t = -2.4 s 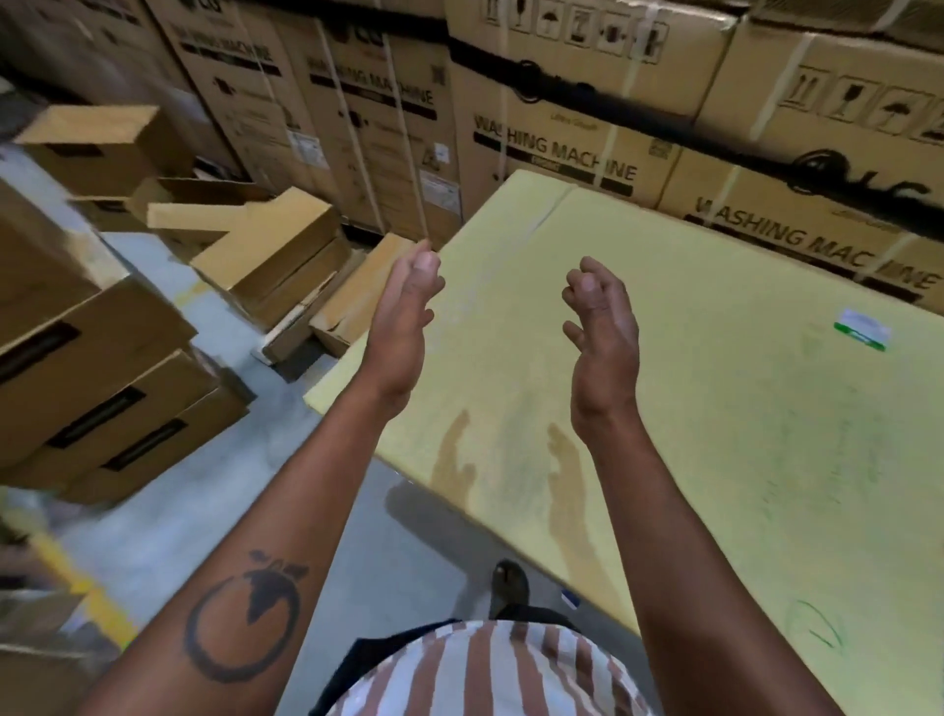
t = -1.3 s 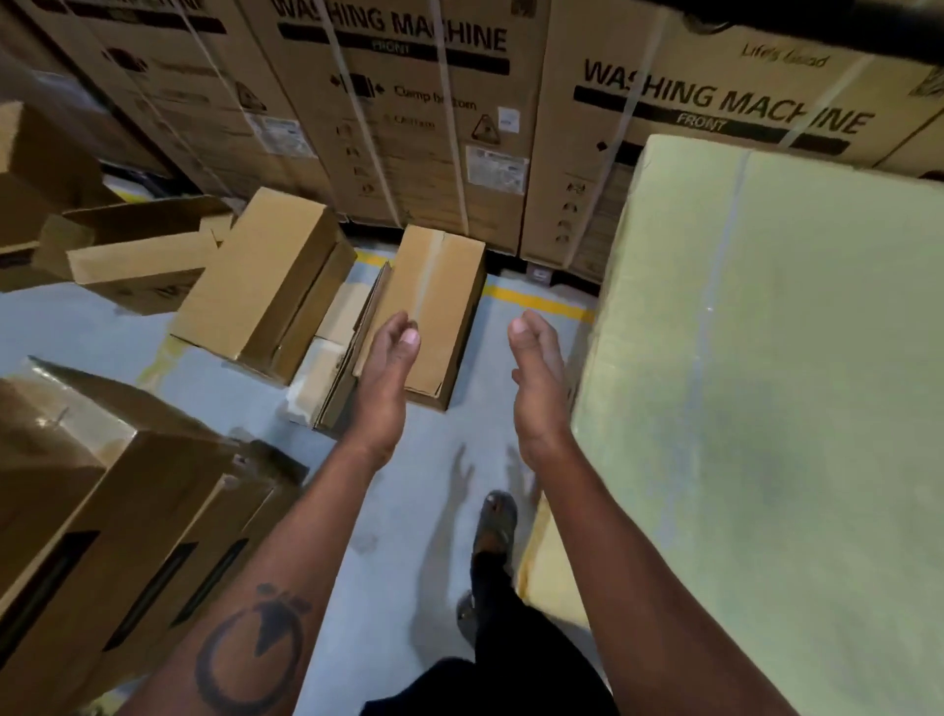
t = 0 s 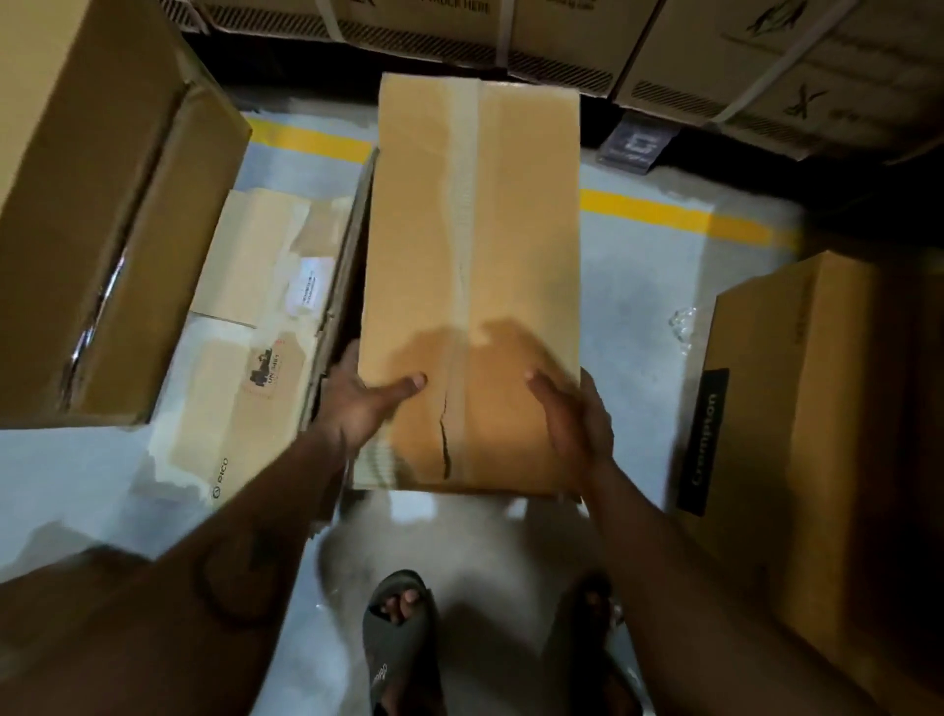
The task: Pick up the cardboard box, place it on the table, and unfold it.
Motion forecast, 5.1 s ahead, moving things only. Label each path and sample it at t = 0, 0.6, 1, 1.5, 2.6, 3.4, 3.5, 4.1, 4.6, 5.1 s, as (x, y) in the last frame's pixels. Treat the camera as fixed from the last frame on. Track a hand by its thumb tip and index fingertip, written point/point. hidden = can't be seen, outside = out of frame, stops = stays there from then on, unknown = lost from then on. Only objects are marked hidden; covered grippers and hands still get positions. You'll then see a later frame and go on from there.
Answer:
brown Crompton ceiling fan cardboard box: (470, 283) (646, 333) hidden hidden hidden hidden hidden hidden hidden hidden
left hand: (421, 385)/(391, 354) (543, 564)/(466, 436) unknown
right hand: (529, 368)/(562, 368) (762, 508)/(809, 467) unknown

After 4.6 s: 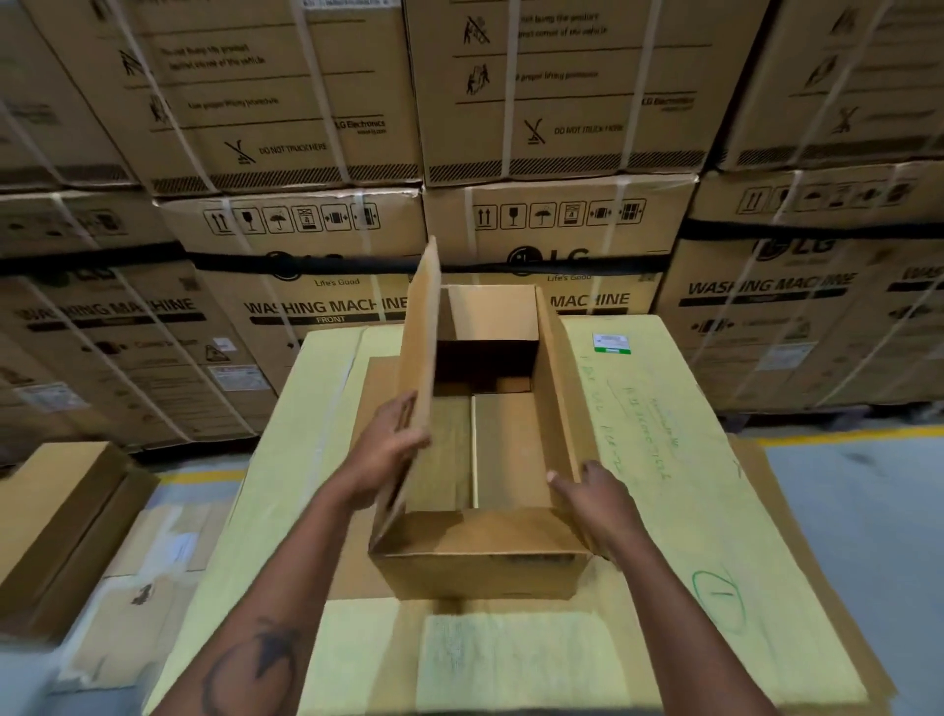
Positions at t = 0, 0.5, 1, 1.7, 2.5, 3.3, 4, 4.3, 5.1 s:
brown Crompton ceiling fan cardboard box: (484, 435) (472, 434) (488, 435) (488, 466) (516, 426) (456, 428) (464, 429) (465, 427) (529, 424)
left hand: (436, 439)/(423, 395) (363, 500)/(371, 482) (397, 473)/(385, 479) (375, 457)/(379, 417) (412, 467)/(401, 462) (527, 519)/(516, 443) (566, 590)/(525, 596) (484, 593)/(488, 557) (421, 523)/(447, 534)
right hand: (552, 466)/(580, 467) (573, 474)/(581, 485) (466, 501)/(486, 472) (516, 691)/(505, 635) (581, 510)/(561, 494) (566, 428)/(555, 406) (564, 438)/(562, 396) (544, 469)/(577, 431) (427, 496)/(396, 455)

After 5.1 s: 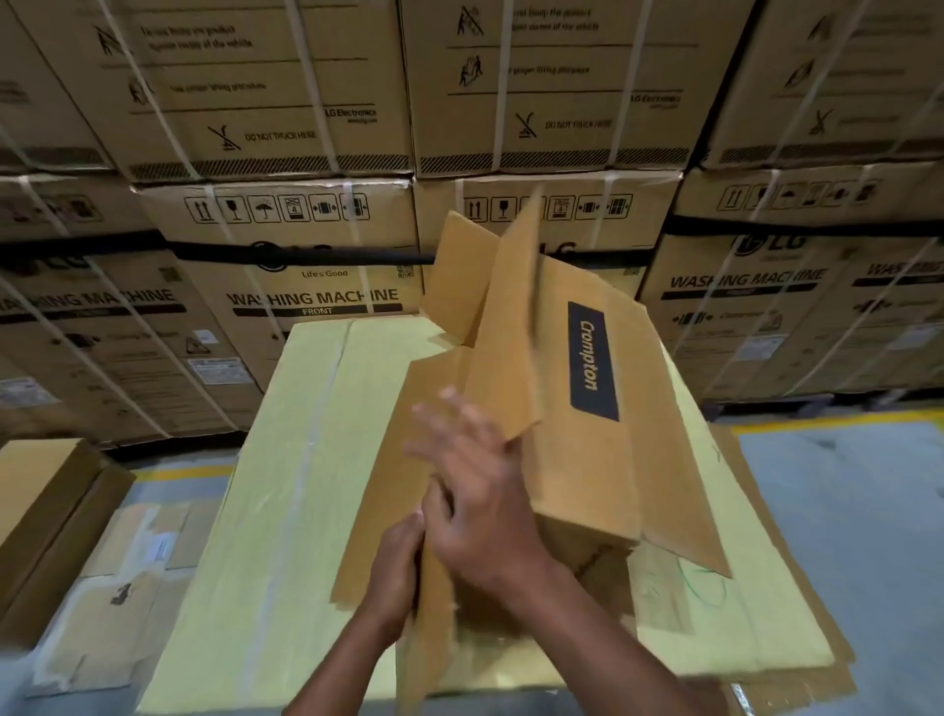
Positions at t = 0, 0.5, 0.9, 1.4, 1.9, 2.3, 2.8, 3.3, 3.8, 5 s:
brown Crompton ceiling fan cardboard box: (531, 413) (479, 424) (464, 428) (477, 437) (466, 427) (466, 426) (494, 428) (507, 438) (492, 470) (481, 483)
left hand: (424, 511)/(450, 521) (417, 555)/(403, 439) (374, 462)/(389, 482) (371, 446)/(214, 424) (565, 512)/(539, 500) (550, 470)/(510, 496) (558, 431)/(534, 460) (555, 468)/(549, 434) (495, 552)/(474, 500) (414, 457)/(380, 439)
right hand: (436, 484)/(405, 444) (439, 532)/(404, 540) (591, 501)/(597, 524) (613, 424)/(611, 416) (575, 400)/(551, 391) (579, 444)/(568, 466) (582, 496)/(559, 498) (612, 485)/(588, 472) (592, 517)/(599, 529) (553, 464)/(586, 449)

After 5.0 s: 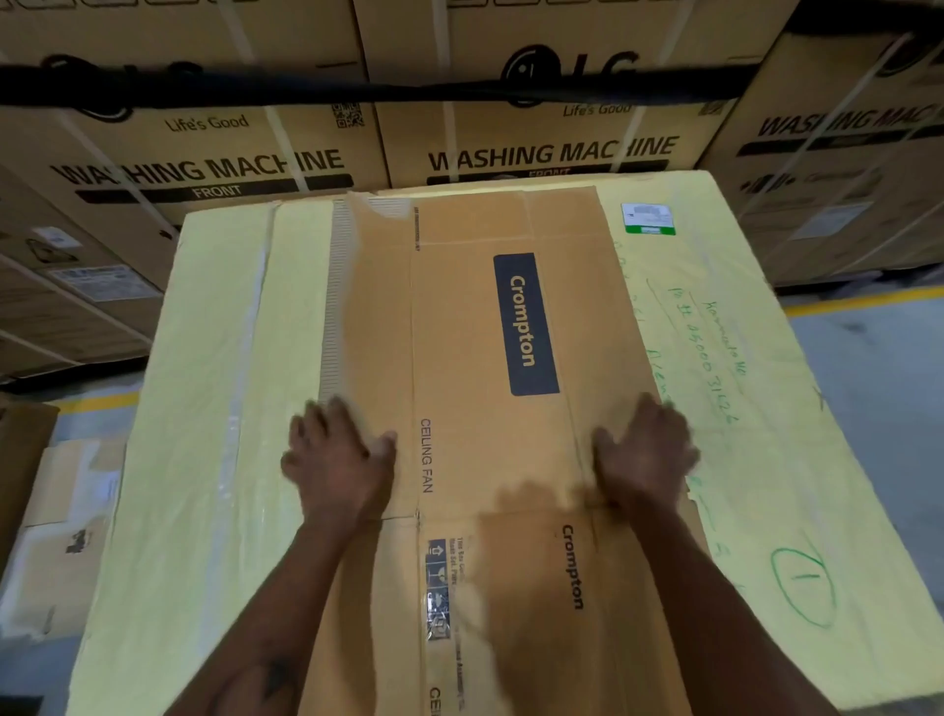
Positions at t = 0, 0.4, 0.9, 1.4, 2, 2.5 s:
brown Crompton ceiling fan cardboard box: (494, 465) (499, 478) (548, 479) (814, 443) outside outside
left hand: (392, 434)/(339, 406) (359, 484)/(316, 484) (394, 445)/(379, 462) (648, 399)/(631, 422) outside/(930, 359) outside/(938, 357)
right hand: (596, 430)/(642, 405) (640, 487)/(664, 482) (702, 456)/(729, 460) outside outside outside

